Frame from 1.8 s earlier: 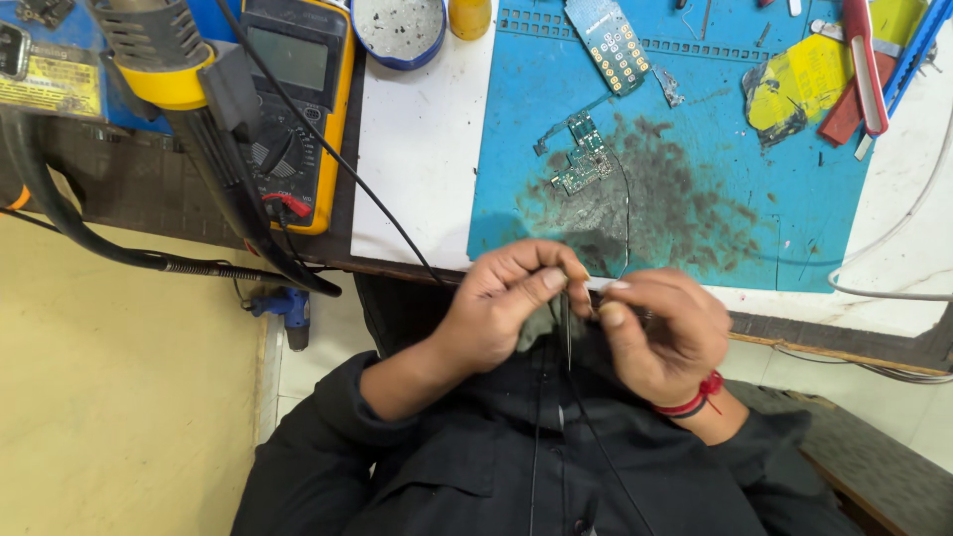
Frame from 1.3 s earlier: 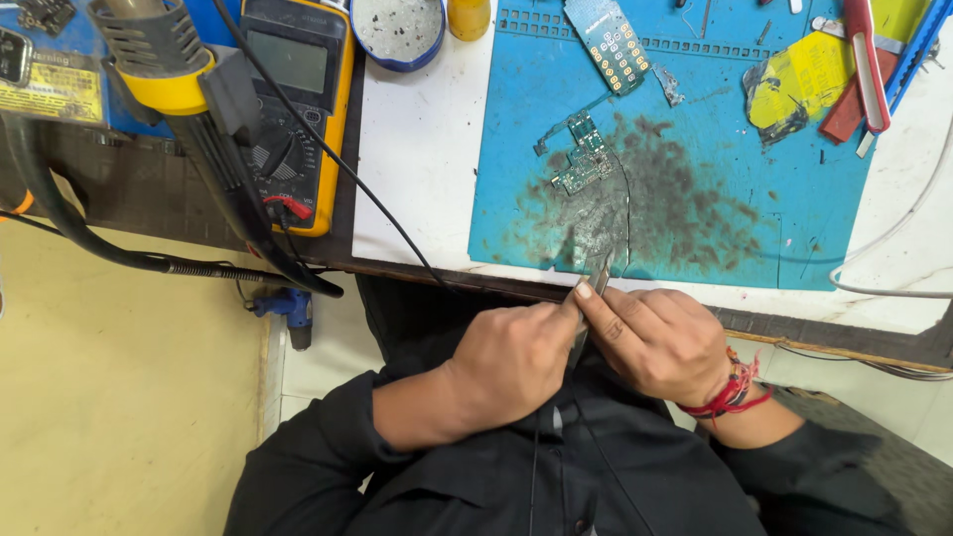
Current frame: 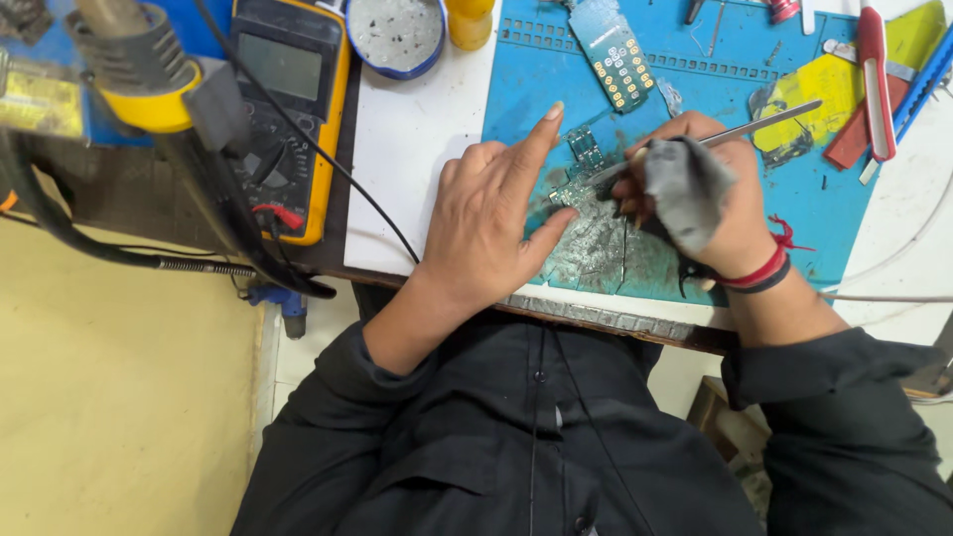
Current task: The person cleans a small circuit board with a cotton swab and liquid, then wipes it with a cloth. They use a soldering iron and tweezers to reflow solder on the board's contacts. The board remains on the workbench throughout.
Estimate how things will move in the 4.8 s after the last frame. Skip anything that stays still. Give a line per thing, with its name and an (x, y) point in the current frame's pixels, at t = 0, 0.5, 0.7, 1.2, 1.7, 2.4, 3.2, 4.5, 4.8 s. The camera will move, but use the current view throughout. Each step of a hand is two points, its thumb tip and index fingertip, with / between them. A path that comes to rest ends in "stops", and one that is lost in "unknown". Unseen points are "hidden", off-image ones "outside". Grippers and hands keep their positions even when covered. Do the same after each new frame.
metal tweezers: (707, 141) (700, 154) (699, 155) (697, 155) (695, 157) (695, 165) (697, 160) (688, 177) (686, 183)
grey cloth: (685, 191) (659, 198) (654, 202) (650, 198) (645, 201) (638, 205) (645, 204) (631, 211) (627, 211)
left hand: (569, 219)/(550, 108) (571, 216)/(556, 117) (572, 217)/(558, 118) (570, 217)/(559, 124) stops
right hand: (645, 163)/(645, 159) (646, 165)/(638, 168) (651, 167)/(637, 169) (662, 164)/(636, 167) (662, 162)/(635, 168) (644, 170)/(633, 172) (651, 169)/(636, 168) (618, 185)/(626, 174) (614, 189)/(626, 172)

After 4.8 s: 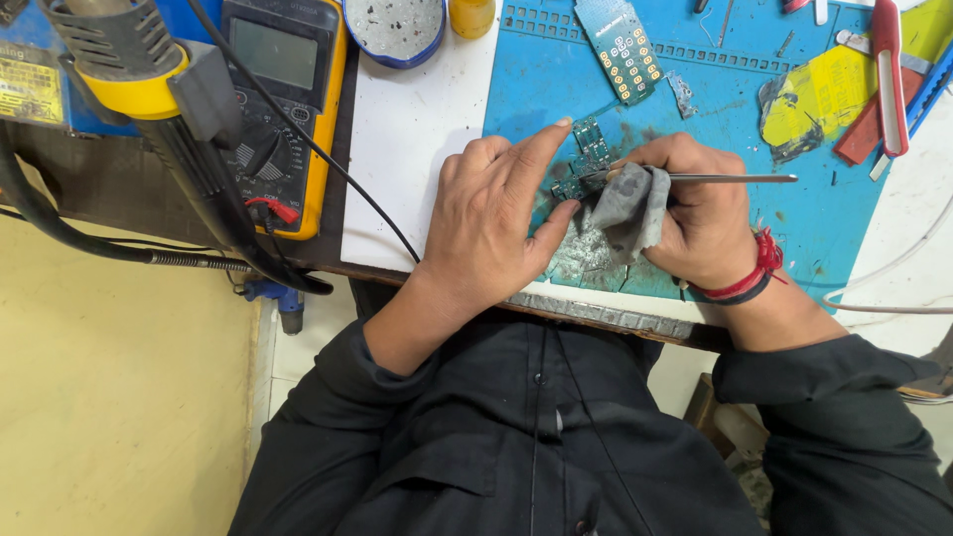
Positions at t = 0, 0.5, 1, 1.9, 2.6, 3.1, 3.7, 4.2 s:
metal tweezers: (691, 179) (691, 173) (690, 174) (699, 162) (788, 128) (758, 148) (646, 283) (639, 287)
grey cloth: (630, 207) (631, 206) (630, 206) (640, 203) (727, 157) (705, 175) (610, 292) (597, 292)
small green circuit board: (584, 164) (583, 162) (583, 163) (585, 163) (582, 165) (577, 186) (569, 201) (569, 201)
left hand: (570, 209)/(560, 121) (569, 210)/(561, 122) (569, 209)/(561, 121) (571, 209)/(563, 120) (577, 215)/(559, 127) (573, 218)/(589, 152) (565, 222)/(562, 178) (552, 226)/(565, 183)
right hand: (617, 184)/(630, 167) (620, 185)/(629, 172) (623, 181)/(629, 167) (636, 169)/(635, 164) (741, 108)/(714, 111) (694, 125)/(702, 105) (604, 250)/(628, 239) (592, 252)/(617, 241)

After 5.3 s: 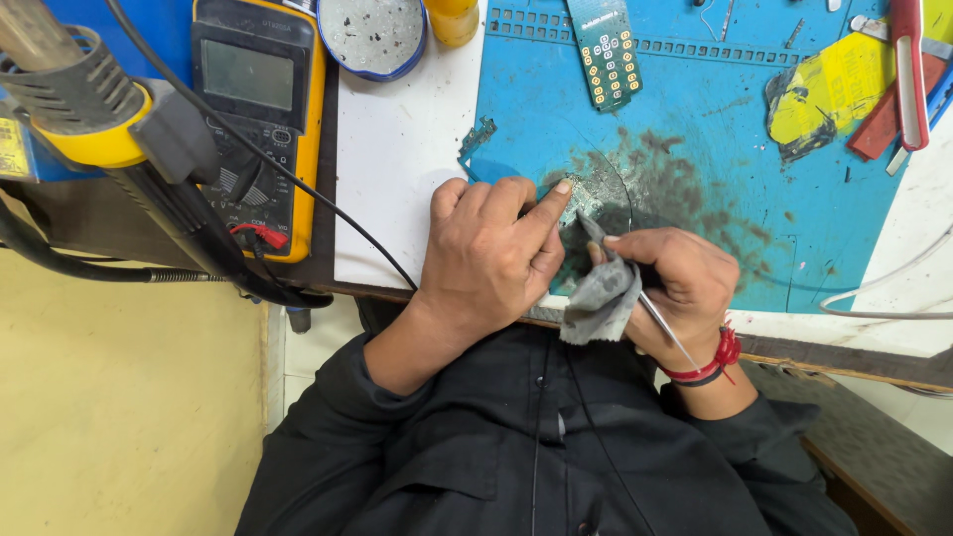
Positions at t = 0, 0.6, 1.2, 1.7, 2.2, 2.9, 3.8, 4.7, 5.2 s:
left hand: (552, 230)/(565, 186) (553, 230)/(564, 184) (566, 246)/(576, 152) (580, 251)/(577, 153) (581, 253)/(572, 159) (576, 250)/(577, 163) (577, 250)/(576, 171) stops

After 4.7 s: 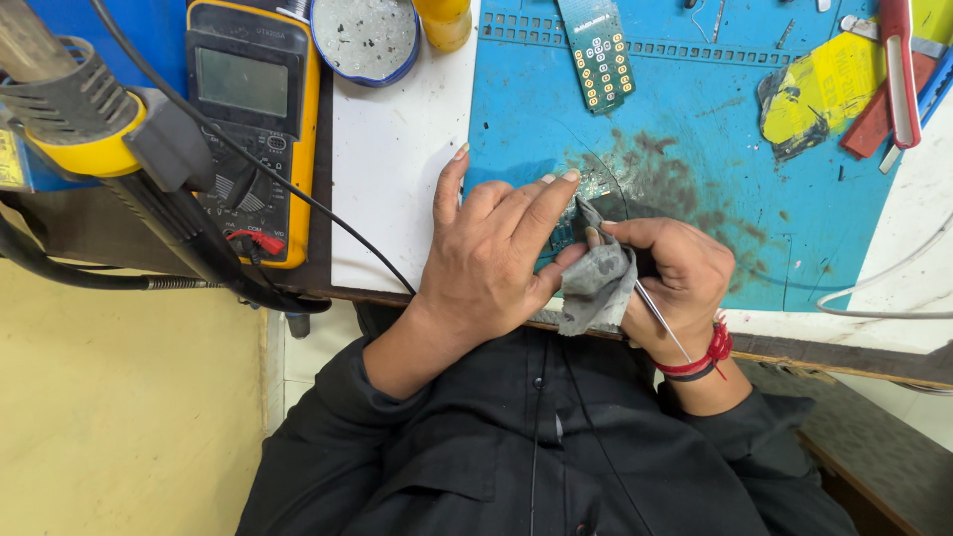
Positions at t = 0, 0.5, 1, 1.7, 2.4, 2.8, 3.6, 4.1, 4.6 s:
metal tweezers: (634, 280) (632, 281) (636, 278) (665, 279) (658, 267) (654, 265) (639, 270) (673, 259) (746, 190)
grey cloth: (597, 286) (595, 287) (600, 284) (629, 284) (618, 264) (616, 266) (601, 282) (637, 270) (727, 217)
left hand: (575, 251)/(570, 173) (575, 250)/(571, 175) (575, 251)/(570, 174) (581, 251)/(568, 174) (577, 254)/(571, 176) (576, 253)/(571, 173) (573, 258)/(566, 159) (575, 263)/(566, 155) (572, 255)/(566, 202)
right hand: (589, 244)/(613, 228) (587, 245)/(612, 227) (589, 244)/(612, 229) (611, 232)/(633, 227) (600, 220)/(624, 211) (601, 224)/(622, 212) (581, 239)/(599, 217) (615, 221)/(626, 205) (661, 186)/(674, 179)

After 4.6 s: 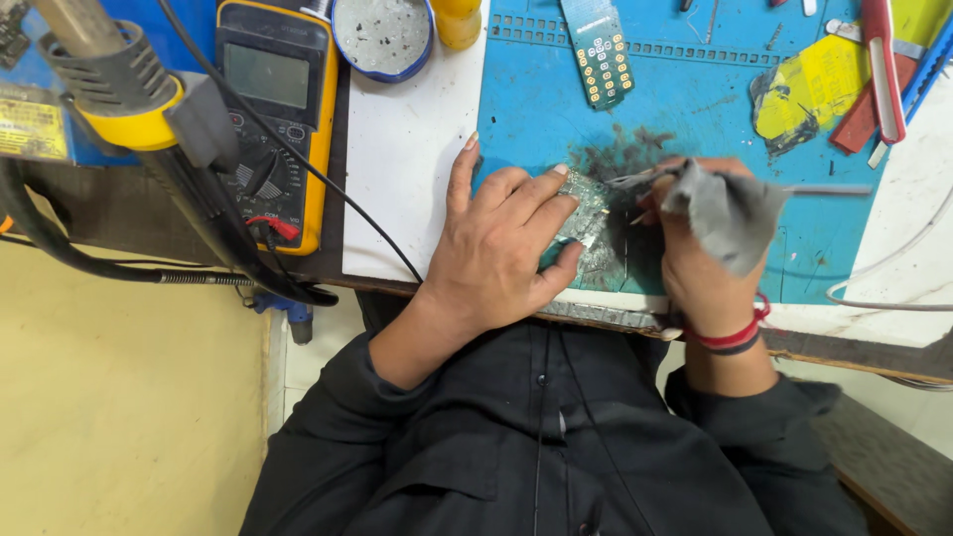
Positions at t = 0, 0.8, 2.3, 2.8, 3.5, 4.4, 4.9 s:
metal tweezers: (742, 186) (680, 158) (662, 198) (670, 186) (668, 192) stops
grey cloth: (724, 213) (629, 194) (615, 222) stops
small green circuit board: (578, 211) (564, 204) (566, 194) stops
right hand: (660, 184)/(673, 177) (602, 180)/(621, 163) (587, 217)/(612, 183) (594, 218)/(613, 181) stops

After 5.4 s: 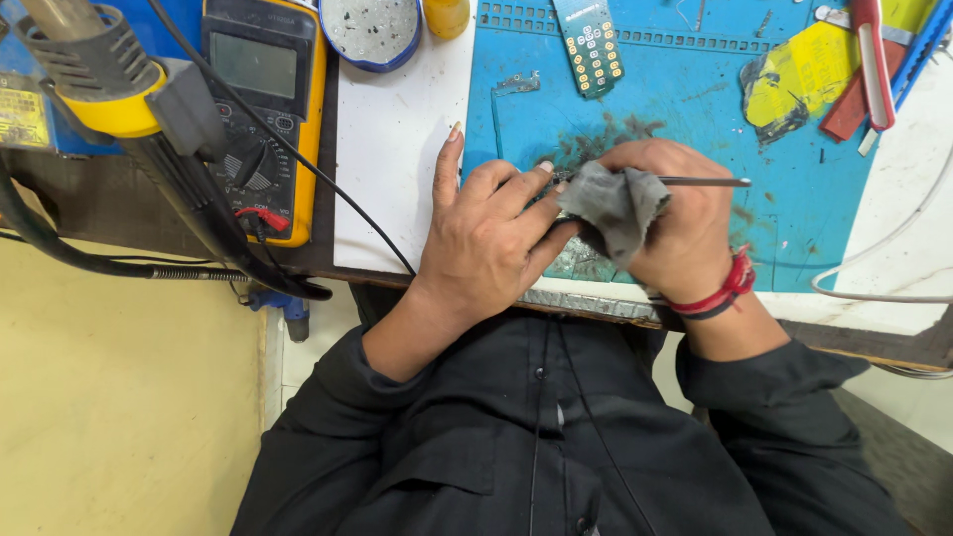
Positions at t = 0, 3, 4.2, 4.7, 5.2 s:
metal tweezers: (655, 180) (722, 54) stops
grey cloth: (614, 207) (731, 63) stops
small green circuit board: (552, 186) (525, 182) (540, 185) stops
soldering iron: hidden hidden (703, 218) (771, 188) (750, 210)
right hand: (583, 214)/(603, 173) (629, 155)/(656, 133) (662, 160)/(682, 136) (748, 157)/(732, 158) (703, 180)/(701, 172)

